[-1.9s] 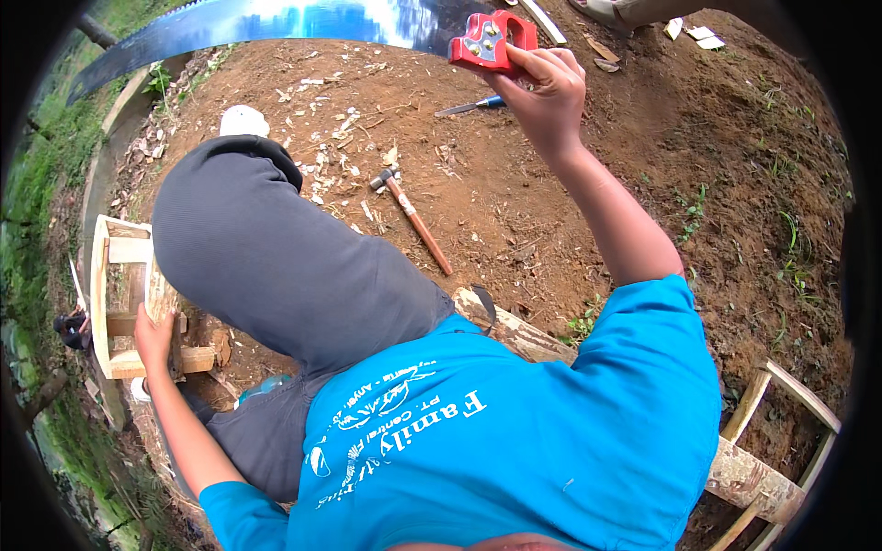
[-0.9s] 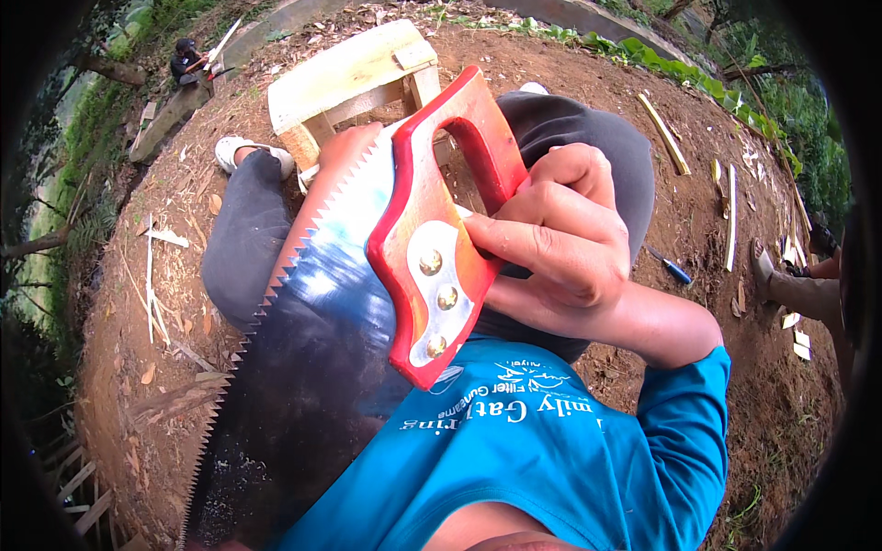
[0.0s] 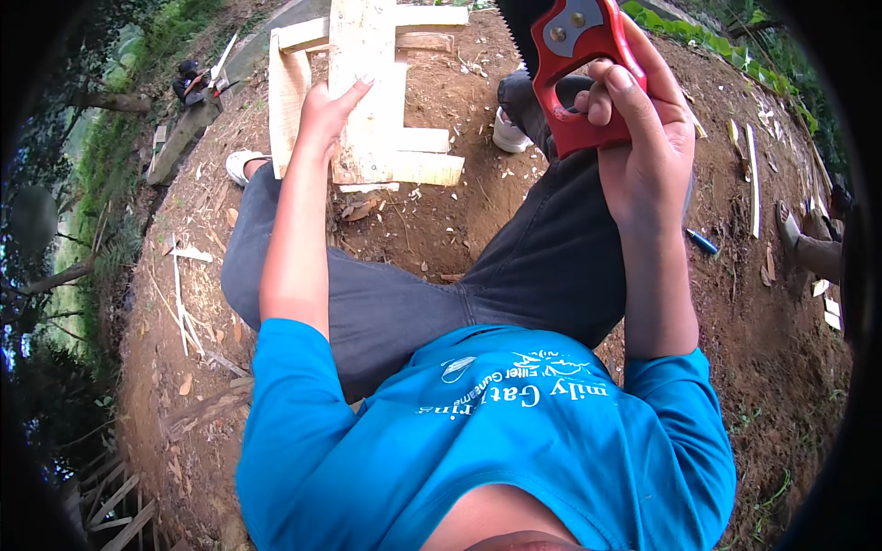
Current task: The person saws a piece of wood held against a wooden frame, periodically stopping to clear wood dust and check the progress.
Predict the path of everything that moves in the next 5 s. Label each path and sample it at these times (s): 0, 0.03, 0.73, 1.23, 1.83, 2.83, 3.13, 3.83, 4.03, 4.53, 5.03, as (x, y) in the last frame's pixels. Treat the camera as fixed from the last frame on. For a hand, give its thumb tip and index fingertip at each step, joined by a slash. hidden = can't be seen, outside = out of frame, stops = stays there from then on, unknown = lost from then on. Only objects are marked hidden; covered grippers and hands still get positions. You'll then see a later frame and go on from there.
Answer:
hand saw with red handle: (540, 21) (536, 21) (473, 112) (420, 138) (435, 135) (435, 167) (418, 142) (408, 153) stops
wooden frame with thick plank: (365, 94) (365, 90) (350, 112) (356, 126) (358, 118) (357, 127) (357, 119) (354, 115) stops
left hand: (369, 81)/(365, 76) (366, 75)/(365, 72) (343, 85)/(345, 94) (341, 87)/(337, 98) (370, 109)/(323, 101) (383, 116)/(344, 101) (383, 119)/(338, 98) stops
right hand: (619, 73)/(610, 23) (620, 74)/(613, 22) (507, 166)/(509, 118) (458, 194)/(461, 144) (459, 191)/(466, 160) (462, 240)/(469, 195) (444, 206)/(449, 166) (427, 230)/(437, 178) (432, 225)/(442, 173) (438, 225)/(447, 173) (427, 240)/(437, 179)

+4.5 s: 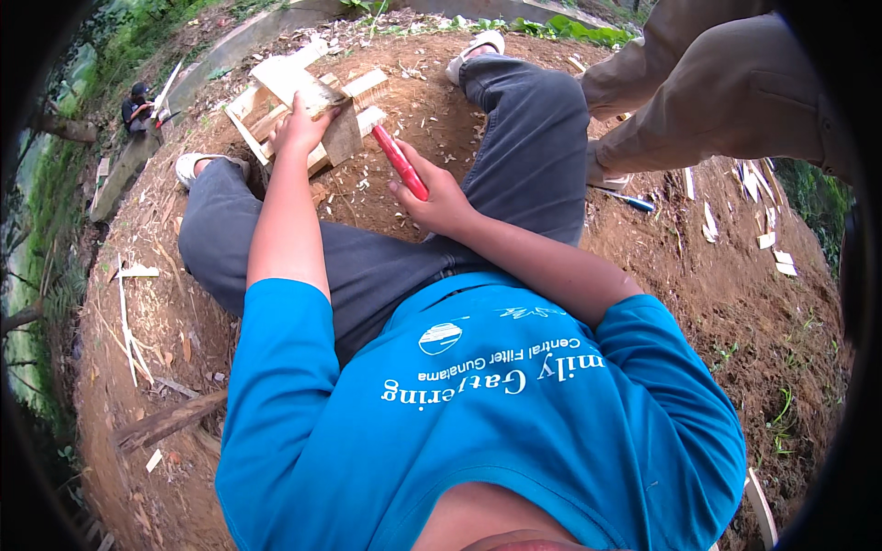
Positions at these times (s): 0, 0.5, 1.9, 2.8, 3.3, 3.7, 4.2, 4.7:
hand saw with red handle: (368, 120) (366, 122) (368, 131) (365, 131) (382, 150) (370, 136) (383, 124) (386, 121)
wooden frame with thick plank: (307, 105) (306, 103) (303, 105) (302, 106) (334, 157) (303, 107) (306, 105) (311, 110)
right hand: (393, 188)/(399, 141) (384, 201)/(391, 145) (391, 205)/(397, 149) (397, 216)/(396, 155) (403, 208)/(400, 152) (399, 210)/(398, 154) (411, 178)/(413, 143) (411, 181)/(412, 143)

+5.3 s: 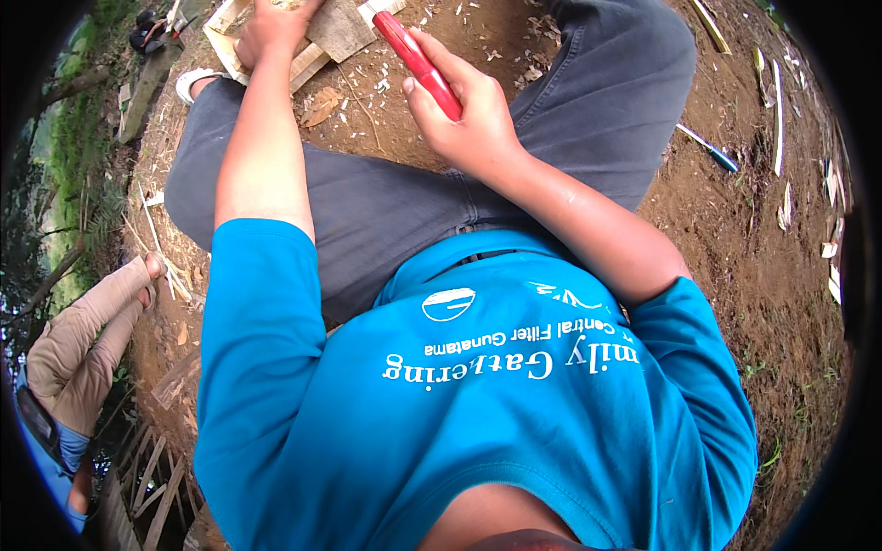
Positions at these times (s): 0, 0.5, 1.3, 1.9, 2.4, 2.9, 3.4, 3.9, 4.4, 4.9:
hand saw with red handle: (376, 15) (391, 29) (402, 22) (409, 34) outside outside outside outside outside outside
wooden frame with thick plank: (296, 17) (298, 16) (301, 17) (297, 16) (292, 31) (284, 24) (286, 18) (291, 11) (304, 0) (299, 3)
clear and teal water bottle: hidden (321, 97) (321, 97) (321, 97) (321, 97) (321, 97) (321, 97) (330, 89) (265, 188) (224, 282)
left hand: outside outside outside outside (304, 17)/(241, 6) (305, 41)/(261, 7) (214, 188)/(223, 191) (297, 164)/(290, 164) (292, 196)/(266, 179) (258, 280)/(234, 289)
right hand: (408, 87)/(414, 35) (424, 112)/(429, 60) (443, 95)/(443, 46) (460, 122)/(459, 64) (467, 32)/outside outside outside outside outside outside

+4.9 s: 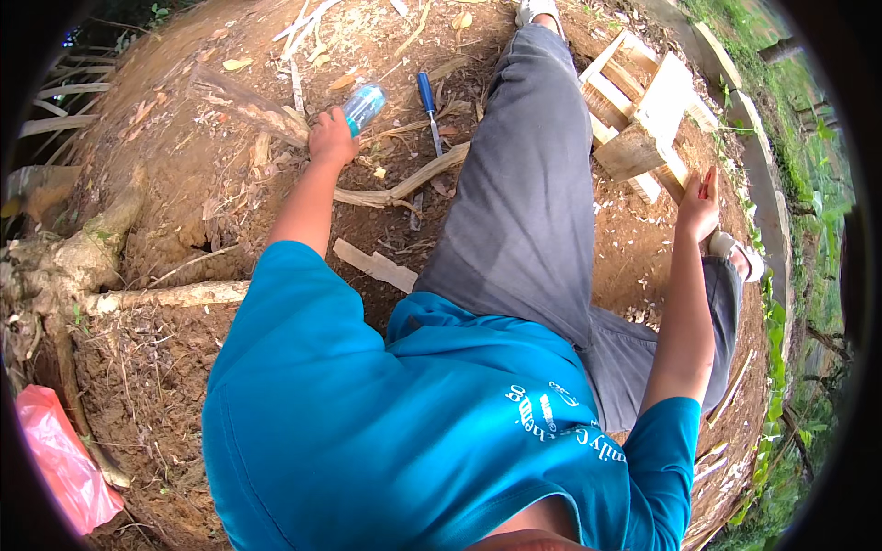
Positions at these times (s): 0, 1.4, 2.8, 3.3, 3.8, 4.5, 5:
hand saw with red handle: (711, 176) (703, 162) (707, 222) (692, 210) (691, 214) (674, 245) (681, 235)
wooden frame with thick plank: (648, 117) (638, 120) (656, 134) (657, 133) (658, 129) (651, 131) (645, 132)
clear and teal water bottle: (358, 110) (387, 101) (442, 118) stops
left hand: (356, 139)/(335, 115) (387, 84)/(372, 69) (677, 164)/(676, 123) (678, 166)/(670, 119) (672, 169)/(665, 104) (673, 158)/(664, 116) (671, 155)/(662, 115)
right hand: (695, 173)/(713, 169) (689, 168)/(705, 166) (682, 253)/(697, 241) (661, 248)/(683, 238) (661, 249)/(684, 240) (631, 294)/(662, 280) (643, 279)/(669, 265)

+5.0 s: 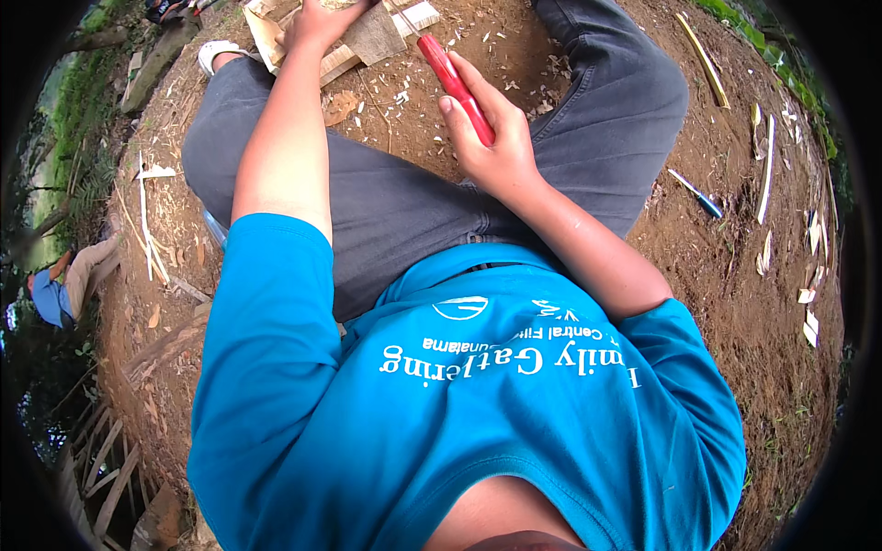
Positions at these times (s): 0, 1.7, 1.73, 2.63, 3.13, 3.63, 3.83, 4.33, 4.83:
hand saw with red handle: (416, 34) (411, 16) (417, 22) (431, 49) (436, 49) (441, 48) (403, 4) (452, 10) (406, 24)
wooden frame with thick plank: (339, 17) (339, 8) (344, 8) (337, 22) (337, 23) (334, 18) (333, 14) (334, 24) (335, 36)
left hand: outside (369, 7)/outside (375, 3)/outside outside outside outside outside (354, 10)/(306, 3) (351, 12)/(318, 17)
right hand: (444, 106)/(453, 62) (435, 82)/(443, 38) (442, 93)/(452, 47) (459, 120)/(470, 70) (465, 121)/(475, 70) (468, 119)/(477, 68) (426, 59)/(433, 19) (487, 81)/(500, 22) (447, 85)/(458, 33)

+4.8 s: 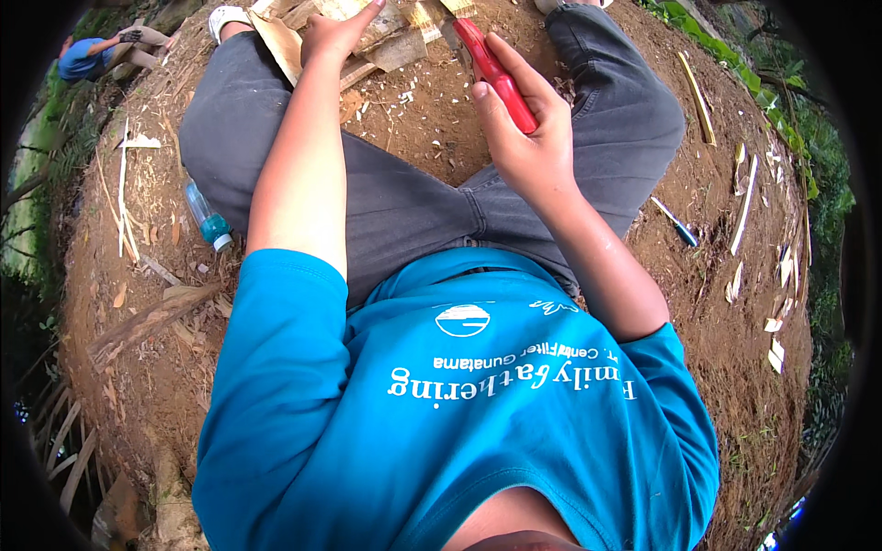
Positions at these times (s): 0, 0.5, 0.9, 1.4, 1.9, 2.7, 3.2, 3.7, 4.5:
hand saw with red handle: (455, 23) (456, 35) (462, 14) (424, 5) (407, 17) (436, 51) (442, 56) (455, 61) (429, 9)
wooden frame with thick plank: (358, 23) (372, 13) outside (342, 7) (340, 20) (344, 16) (355, 21) stops
left hand: (382, 3)/(345, 2) outside outside outside outside outside outside outside outside
right hand: (482, 89)/(499, 43) (486, 115)/(496, 62) (489, 92)/(505, 46) (448, 64)/(461, 25) (434, 79)/(445, 33) (469, 132)/(480, 79) (475, 138)/(488, 79) (490, 146)/(504, 89) (404, 8)/outside

